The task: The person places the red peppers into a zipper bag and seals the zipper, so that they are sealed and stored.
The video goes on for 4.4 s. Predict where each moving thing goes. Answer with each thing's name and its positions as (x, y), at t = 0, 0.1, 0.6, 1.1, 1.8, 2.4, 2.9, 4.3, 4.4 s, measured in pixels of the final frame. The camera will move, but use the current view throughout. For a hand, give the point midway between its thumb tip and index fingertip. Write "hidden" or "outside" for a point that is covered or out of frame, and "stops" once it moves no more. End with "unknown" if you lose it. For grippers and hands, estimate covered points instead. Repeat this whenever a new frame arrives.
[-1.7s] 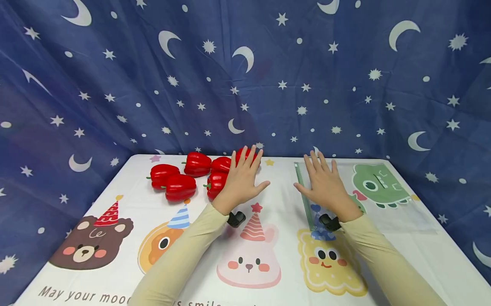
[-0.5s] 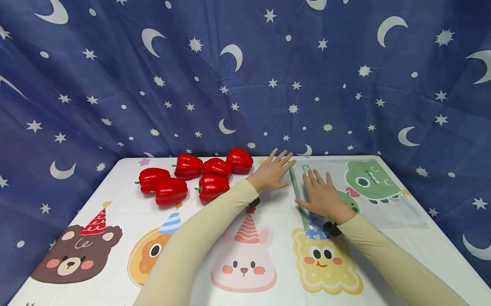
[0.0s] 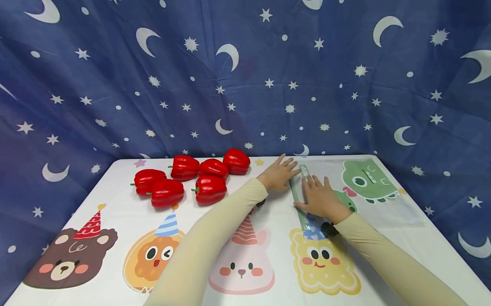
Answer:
clear zipper bag with green seal: (354, 193) (354, 193) (354, 193) (353, 191) (350, 190) (350, 191) (347, 192) (348, 206) (347, 206)
left hand: (295, 179) (295, 180) (296, 185) (300, 179) (303, 171) (302, 173) (304, 172) (299, 169) (298, 168)
right hand: (298, 191) (298, 191) (299, 194) (301, 189) (313, 184) (310, 182) (306, 176) (306, 194) (306, 191)

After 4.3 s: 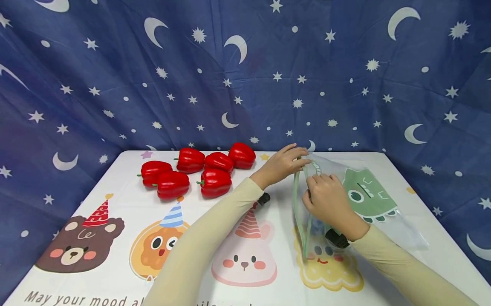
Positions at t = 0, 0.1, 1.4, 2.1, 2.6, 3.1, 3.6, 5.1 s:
clear zipper bag with green seal: (354, 204) (354, 204) (336, 193) (345, 196) (347, 196) (340, 194) (342, 196) (345, 196)
left hand: (305, 165) (304, 165) (279, 196) (288, 197) (299, 213) (283, 219) (287, 213) (238, 182)
right hand: (312, 191) (312, 188) (326, 172) (321, 175) (320, 173) (326, 171) (323, 177) (320, 175)

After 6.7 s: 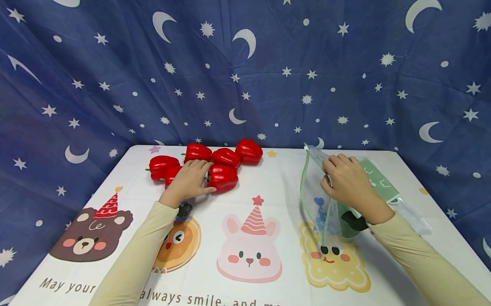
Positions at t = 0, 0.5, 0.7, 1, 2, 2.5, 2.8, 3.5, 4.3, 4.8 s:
red bell pepper: (223, 178) (224, 178) (225, 178) (226, 179) (230, 179) (254, 176) (275, 175) (295, 185) stops
left hand: (213, 177) (215, 178) (217, 179) (218, 180) (224, 178) (246, 175) (266, 175) (287, 183) stops

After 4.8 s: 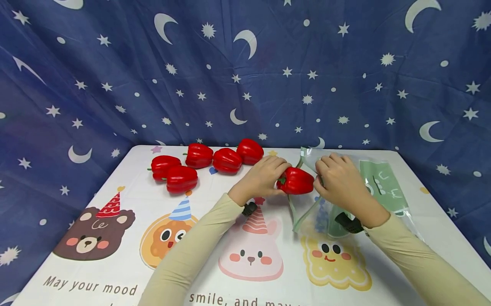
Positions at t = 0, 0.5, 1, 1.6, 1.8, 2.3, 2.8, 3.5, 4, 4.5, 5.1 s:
red bell pepper: (295, 181) (298, 188) (300, 192) (309, 194) stops
left hand: (287, 180) (292, 186) (292, 188) (289, 186) (288, 186) (279, 178) (256, 171) (229, 161) (222, 156) (224, 155) (227, 157)

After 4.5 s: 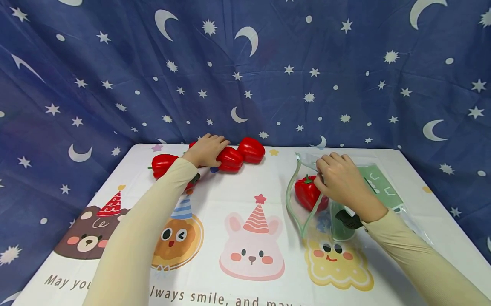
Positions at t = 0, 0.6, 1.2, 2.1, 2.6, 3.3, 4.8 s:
red bell pepper: (229, 159) (230, 160) (230, 161) (230, 163) (229, 164) (228, 165) (283, 178)
left hand: (225, 153) (228, 155) (226, 158) (225, 161) (224, 163) (225, 165) (276, 177)

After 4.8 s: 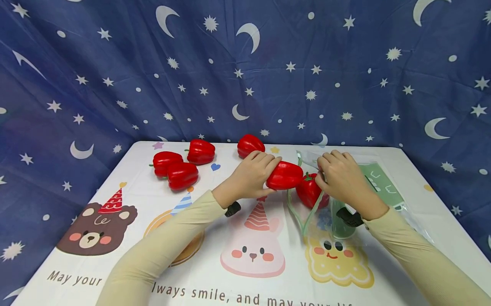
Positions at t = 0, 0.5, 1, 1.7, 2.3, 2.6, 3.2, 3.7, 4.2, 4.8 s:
red bell pepper: (285, 176) (292, 176) (296, 180) (301, 188) (303, 190) (305, 193) (311, 195) (319, 197) stops
left hand: (277, 175) (286, 175) (290, 179) (294, 186) (296, 187) (299, 188) (296, 183) (300, 192) (291, 188) (270, 183)

